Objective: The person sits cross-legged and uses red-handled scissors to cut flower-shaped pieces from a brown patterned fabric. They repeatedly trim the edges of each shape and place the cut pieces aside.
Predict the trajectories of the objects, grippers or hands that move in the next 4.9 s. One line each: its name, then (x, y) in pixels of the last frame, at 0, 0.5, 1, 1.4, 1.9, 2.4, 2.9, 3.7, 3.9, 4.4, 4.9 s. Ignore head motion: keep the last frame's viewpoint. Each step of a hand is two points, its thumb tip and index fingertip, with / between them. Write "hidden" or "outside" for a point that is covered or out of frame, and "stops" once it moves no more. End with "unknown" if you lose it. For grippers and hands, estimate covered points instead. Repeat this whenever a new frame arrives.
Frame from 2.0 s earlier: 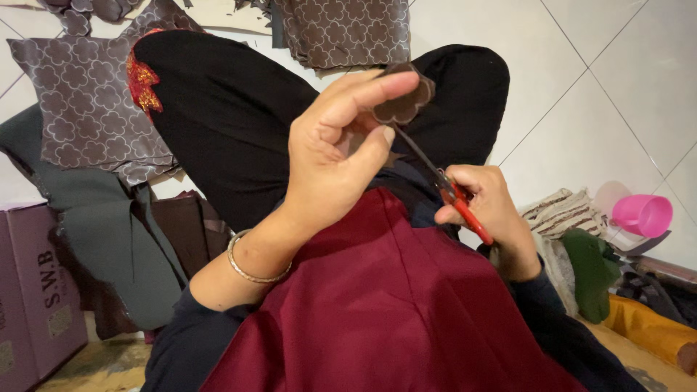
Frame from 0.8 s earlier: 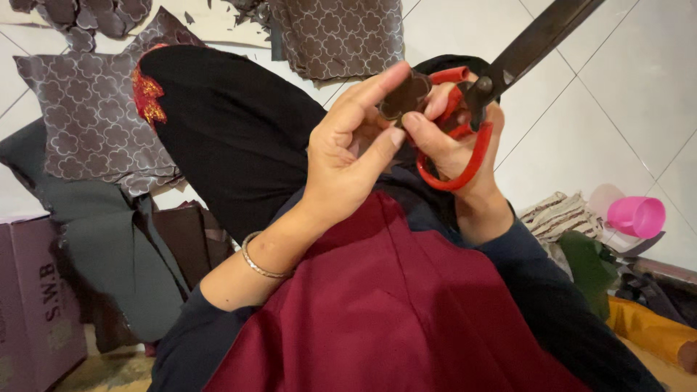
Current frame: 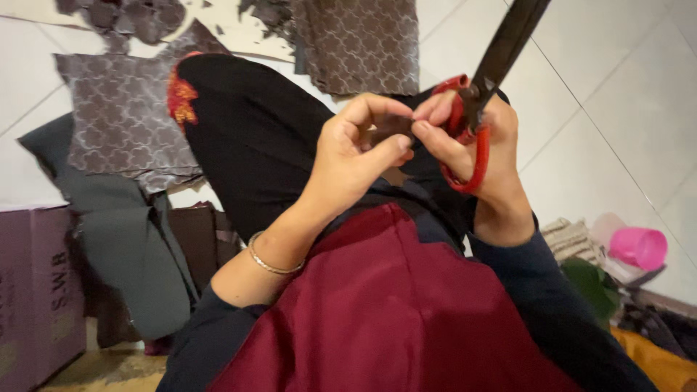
red-handled scissors: (475, 96) (456, 112) (481, 116) (436, 159) (432, 184) (428, 185) (427, 186) (430, 189) (431, 191) (428, 184) (425, 180)
small brown flower cutout: (390, 127) (383, 132) (382, 140) (381, 131) (390, 148) (390, 154) stops
left hand: (404, 139)/(403, 113) (398, 138)/(396, 130) (391, 135)/(398, 123) (384, 129)/(387, 111) (398, 148)/(389, 122) (398, 152)/(382, 135) (399, 157)/(381, 141) (405, 159)/(385, 141) (406, 160)/(387, 144) (405, 158)/(388, 142) (404, 155)/(388, 138)
right hand: (422, 128)/(438, 123) (412, 135)/(428, 128) (428, 138)/(443, 135) (425, 199)/(424, 169) (436, 223)/(418, 194) (446, 224)/(420, 209) (447, 223)/(422, 214) (461, 225)/(421, 214) (460, 227)/(427, 217) (455, 218)/(422, 213) (451, 213)/(428, 214)

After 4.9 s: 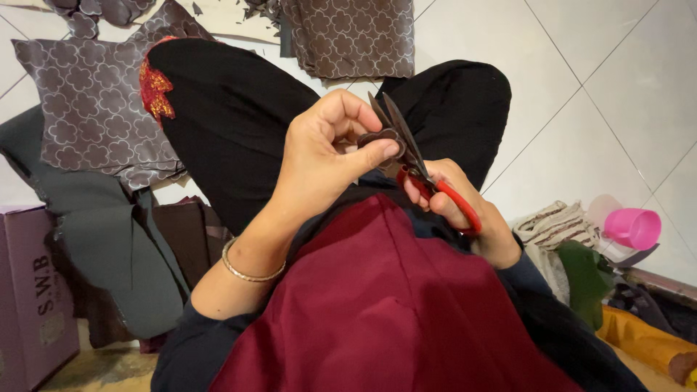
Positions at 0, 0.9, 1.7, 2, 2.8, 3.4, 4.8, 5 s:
red-handled scissors: (417, 167) (407, 162) (457, 124) (466, 120) (472, 116) (447, 125) (440, 137) (484, 109)
brown flower-patterned fabric piece: (375, 178) (375, 178) (375, 178) (375, 178) (377, 86) (381, 132) (341, 57) (367, 89)
right hand: (445, 204)/(422, 202) (436, 197)/(407, 196) (445, 134)/(441, 143) (453, 130)/(443, 140) (451, 145)/(441, 119) (415, 148)/(421, 126) (416, 159)/(413, 145) (461, 148)/(442, 117)

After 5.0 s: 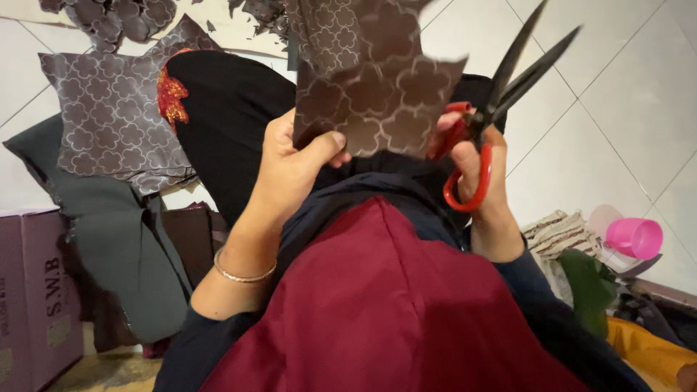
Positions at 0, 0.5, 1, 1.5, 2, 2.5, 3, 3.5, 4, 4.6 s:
red-handled scissors: (484, 118) (486, 111) (447, 124) (428, 141) (428, 139) (432, 141) (433, 144) (432, 142) stops
brown flower-patterned fabric piece: (376, 93) (394, 96) (332, 93) (337, 105) (332, 105) stops
left hand: (338, 137)/(342, 127) (309, 230)/(352, 95) (351, 128)/(349, 106) (362, 134)/(360, 115) (358, 138)/(360, 125) (357, 139)/(360, 121) (359, 139)/(361, 120) (356, 139)/(358, 121) (356, 138)/(358, 123) (360, 141)/(364, 132)
right hand: (462, 153)/(444, 126) (431, 142)/(430, 124) (430, 158)/(417, 129) (426, 176)/(395, 143) (435, 174)/(398, 150) (441, 177)/(408, 160) (447, 182)/(399, 145) (451, 176)/(413, 162) (453, 172)/(419, 161) (452, 176)/(410, 161)

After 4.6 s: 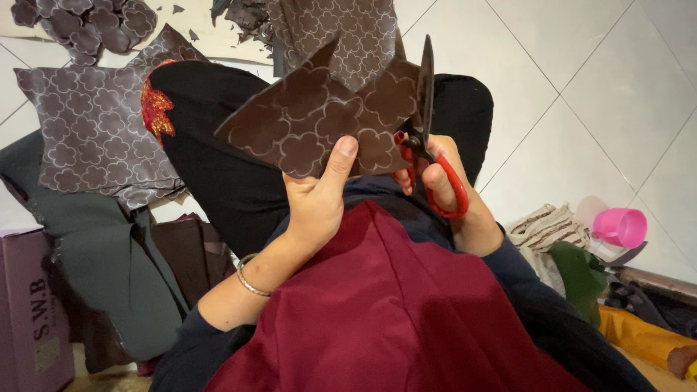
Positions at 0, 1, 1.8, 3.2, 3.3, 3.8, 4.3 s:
red-handled scissors: (421, 139) (429, 147) (439, 162) (444, 168) (441, 165) (435, 166) (435, 165)
brown flower-patterned fabric piece: (319, 115) (315, 111) (304, 102) (312, 103) (314, 104) (318, 107) (320, 106)
left hand: (348, 145)/(351, 136) (336, 145)/(337, 133) (319, 139)/(320, 130) (318, 141)/(318, 139) (321, 140)/(320, 139) (326, 136)/(328, 135) (321, 132)/(326, 130)
right hand: (440, 176)/(399, 163) (445, 175)/(422, 177) (453, 194)/(427, 179) (466, 203)/(437, 186) (465, 201)/(433, 187) (451, 193)/(431, 191) (451, 191)/(428, 192)

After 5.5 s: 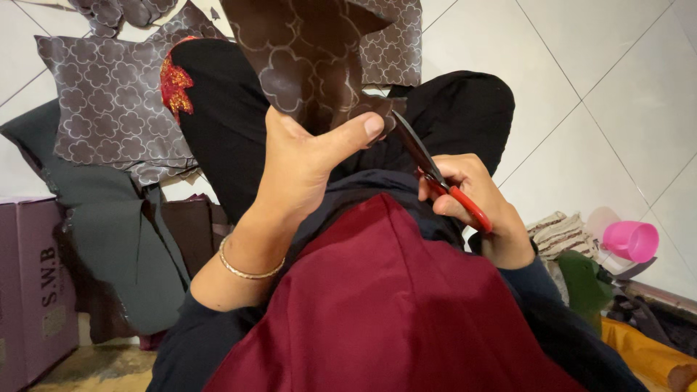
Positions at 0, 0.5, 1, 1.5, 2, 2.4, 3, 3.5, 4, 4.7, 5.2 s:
red-handled scissors: (436, 179) (437, 179) (433, 179) (429, 174) (426, 158) (428, 162) (425, 162) (424, 161) (448, 137) (456, 125) (473, 135)
brown flower-patterned fabric piece: (316, 60) (314, 61) (308, 55) (321, 76) (326, 87) (323, 79) (321, 85) (315, 100) (363, 76) (343, 58) (330, 40)
left hand: (374, 122)/(357, 85) (372, 116)/(360, 89) (377, 113)/(368, 92) (393, 126)/(383, 103) (401, 129)/(392, 122) (397, 130)/(388, 114) (398, 132)/(389, 120) (397, 131)/(385, 127) (393, 125)/(393, 104) (334, 96)/(348, 84) (317, 81)/(344, 70)
right hand: (441, 211)/(427, 191) (440, 217)/(443, 197) (451, 216)/(428, 200) (456, 210)/(413, 202) (456, 200)/(409, 192) (460, 195)/(412, 191) (451, 192)/(406, 180) (454, 200)/(424, 198) (440, 178)/(414, 144) (438, 137)/(455, 117) (454, 148)/(488, 132)

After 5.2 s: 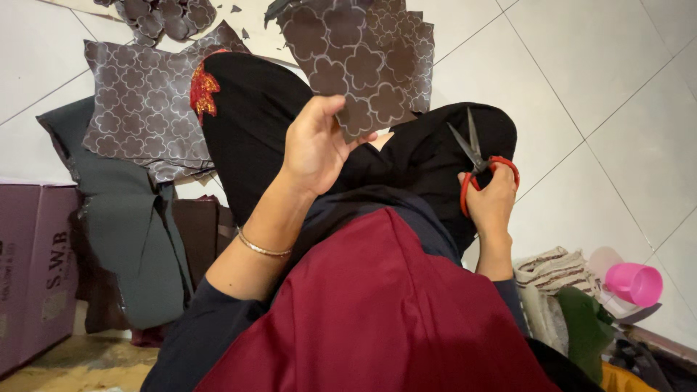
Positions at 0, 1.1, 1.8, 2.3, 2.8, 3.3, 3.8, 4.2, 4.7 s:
red-handled scissors: (479, 164) (482, 163) (481, 160) (534, 144) (525, 78) (557, 48) (469, 130) (422, 182) (421, 183)
brown flower-patterned fabric piece: (351, 63) (370, 77) (368, 77) (390, 91) (431, 73) (440, 50) (368, 37) (359, 49) (363, 54)
left hand: (335, 98)/(361, 90) (368, 125)/(369, 102) (361, 124)/(363, 105) (363, 130)/(375, 58) (318, 83)/(312, 46) (419, 157)/(433, 124) (392, 117)/(372, 63) (396, 122)/(370, 73) (397, 126)/(376, 79)
right hand: (460, 175)/(493, 162) (461, 167)/(497, 156) (460, 165)/(497, 154) (517, 147)/(499, 133) (454, 92)/(458, 74) (476, 58)/(481, 52) (442, 167)/(431, 146) (413, 209)/(407, 204) (413, 210)/(405, 210)

